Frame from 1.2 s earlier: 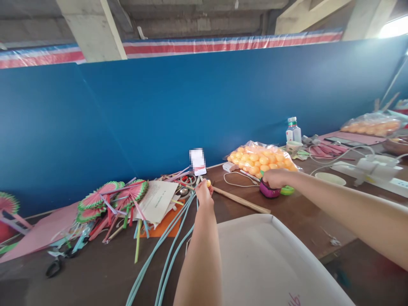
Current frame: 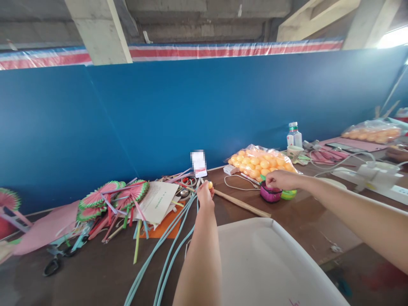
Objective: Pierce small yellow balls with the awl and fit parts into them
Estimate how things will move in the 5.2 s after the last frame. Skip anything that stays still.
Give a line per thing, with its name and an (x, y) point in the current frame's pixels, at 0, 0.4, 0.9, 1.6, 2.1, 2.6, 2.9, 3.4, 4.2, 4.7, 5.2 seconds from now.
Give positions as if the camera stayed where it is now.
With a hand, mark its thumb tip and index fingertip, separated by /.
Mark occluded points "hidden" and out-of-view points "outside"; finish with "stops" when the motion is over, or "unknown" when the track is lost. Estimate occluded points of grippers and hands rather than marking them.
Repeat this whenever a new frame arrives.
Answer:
right hand: (273, 183)/(272, 187) (274, 184)/(270, 186) (244, 168)/(245, 170) (210, 178)/(212, 178) (208, 180)/(208, 179) (208, 181)/(209, 180) (208, 181)/(209, 179) stops

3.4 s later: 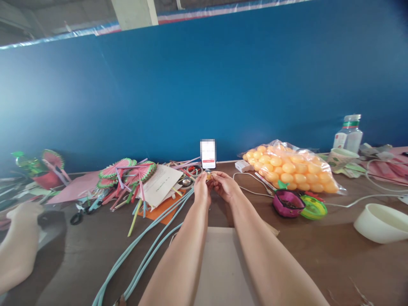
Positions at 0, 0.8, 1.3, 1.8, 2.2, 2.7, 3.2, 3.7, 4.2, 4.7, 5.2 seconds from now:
wooden-handled hammer: (245, 207) (245, 207) (245, 207) (245, 207) (245, 207) (245, 207) (245, 207) (245, 207) (243, 208) (243, 195) (238, 189)
left hand: (206, 171)/(207, 173) (206, 170)/(207, 172) (206, 170)/(206, 172) (206, 169)/(207, 172) (206, 169)/(206, 171) (207, 170)/(206, 171) (206, 169)/(207, 172) (209, 170)/(210, 173) (201, 172)/(202, 176) (198, 174)/(199, 175) (198, 173)/(199, 173)
right hand: (211, 175)/(213, 173) (211, 174)/(214, 176) (212, 174)/(214, 175) (212, 173)/(214, 174) (211, 174)/(214, 175) (210, 173)/(215, 177) (213, 172)/(216, 175) (210, 173)/(215, 177) (221, 194)/(224, 186) (224, 180)/(221, 173) (220, 177)/(216, 170)

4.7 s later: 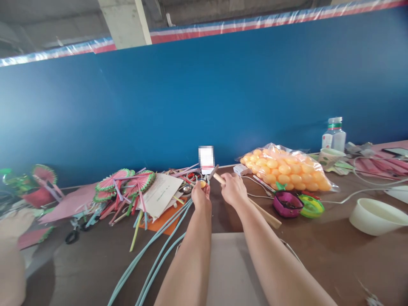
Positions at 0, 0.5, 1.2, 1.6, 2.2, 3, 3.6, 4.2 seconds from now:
wooden-handled hammer: (244, 199) (239, 193) (239, 196) (238, 195) (240, 196) (237, 193) (247, 201) (245, 208)
right hand: (224, 185)/(221, 178) (220, 182)/(216, 175) (220, 183)/(215, 178) (221, 183)/(215, 177) (220, 183)/(215, 179) (220, 183)/(214, 177) (228, 187)/(225, 182) (226, 195)/(224, 192)

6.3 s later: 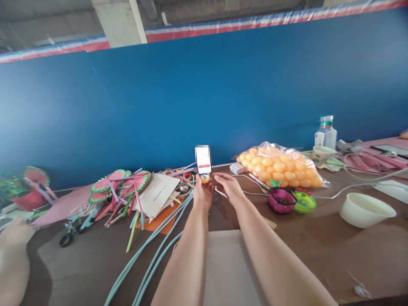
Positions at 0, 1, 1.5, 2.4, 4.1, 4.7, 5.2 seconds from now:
right hand: (214, 176)/(213, 175) (209, 179)/(208, 175) (206, 181)/(206, 174) (205, 182)/(206, 175) (281, 194)/(281, 197) (286, 201)/(279, 201) (288, 202)/(280, 203)

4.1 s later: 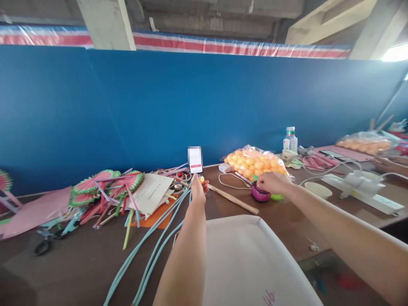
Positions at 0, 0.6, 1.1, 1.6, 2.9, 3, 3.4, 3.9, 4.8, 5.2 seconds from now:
right hand: (261, 186)/(261, 189) (266, 191)/(260, 192) (267, 192)/(261, 193) (262, 187)/(260, 189) (261, 188)/(259, 189) (261, 186)/(261, 187) (222, 160)/(223, 159) (209, 171)/(210, 171) (205, 174)/(205, 174) (205, 175)/(205, 174)

